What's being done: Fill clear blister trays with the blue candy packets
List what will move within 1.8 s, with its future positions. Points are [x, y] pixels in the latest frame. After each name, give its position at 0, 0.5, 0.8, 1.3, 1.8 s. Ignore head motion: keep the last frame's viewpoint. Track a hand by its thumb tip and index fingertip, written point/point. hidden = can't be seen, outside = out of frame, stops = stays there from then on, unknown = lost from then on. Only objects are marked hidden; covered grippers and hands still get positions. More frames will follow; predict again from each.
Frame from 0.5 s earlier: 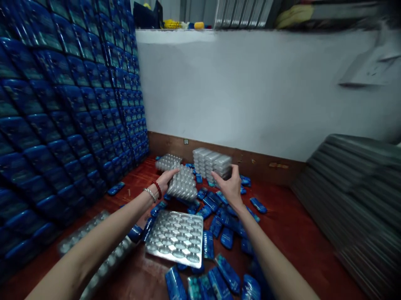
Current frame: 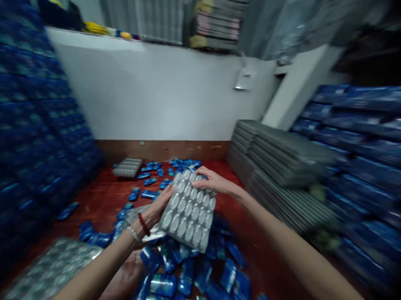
small stack of clear blister trays: [190, 210] outside outside outside [366, 202]
left hand: [178, 189]/[182, 184] [275, 257]/[274, 260] [312, 253]/[296, 237] [286, 245]/[266, 221] [260, 240]/[253, 228]
right hand: [191, 185]/[193, 181] [312, 281]/[280, 264] outside outside [337, 207]/[344, 186]

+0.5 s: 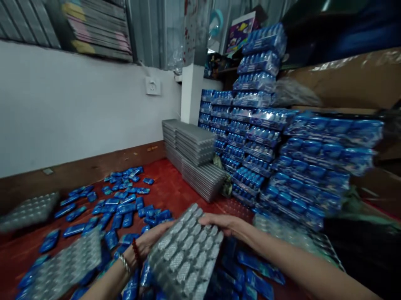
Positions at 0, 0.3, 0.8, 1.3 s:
small stack of clear blister trays: [187, 254] [230, 218] [240, 157] [229, 160]
left hand: [183, 220]/[189, 222] [195, 205]/[196, 199] [191, 207]/[186, 196] [179, 213]/[180, 206]
right hand: [200, 222]/[191, 222] [244, 212]/[240, 182] [241, 156]/[267, 161] [220, 168]/[220, 154]

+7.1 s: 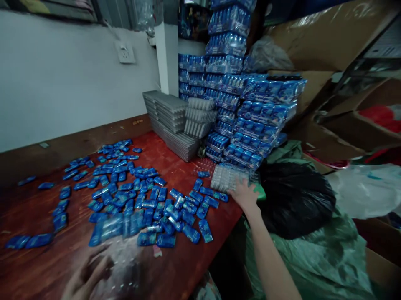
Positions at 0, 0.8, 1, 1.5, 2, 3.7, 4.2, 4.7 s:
single clear blister tray: [119, 267] [193, 170] [182, 187] [150, 207] [143, 219] [221, 160] [210, 163] [198, 166]
thin stack of clear blister trays: [229, 178] [229, 178] [229, 178] [229, 178] [225, 173] [219, 179] stops
left hand: [122, 246]/[121, 237] [193, 165]/[186, 170] [173, 184]/[169, 190] [147, 213]/[145, 210] [138, 225]/[137, 221] unknown
right hand: [231, 189]/[235, 176] [242, 188]/[242, 176] [208, 192]/[204, 177] [206, 203]/[200, 182] [218, 183]/[226, 170] [221, 150]/[223, 146] unknown

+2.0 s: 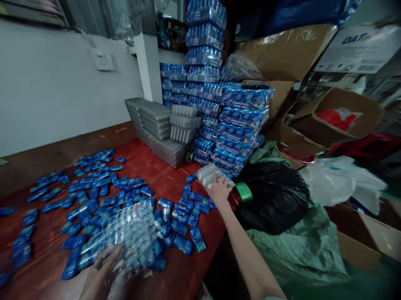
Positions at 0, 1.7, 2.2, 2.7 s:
single clear blister tray: [128, 238] [208, 164] [198, 168] [185, 173]
thin stack of clear blister trays: [213, 178] [207, 184] stops
right hand: [207, 188]/[214, 174] [207, 155]/[209, 151] unknown

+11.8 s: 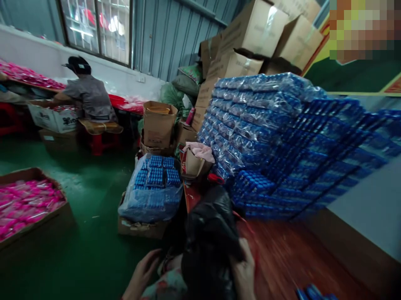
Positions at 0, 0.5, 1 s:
black plastic bag: hidden [152, 178] [168, 162]
left hand: [161, 259]/[164, 253] [143, 209]/[141, 212] [157, 175]/[148, 168]

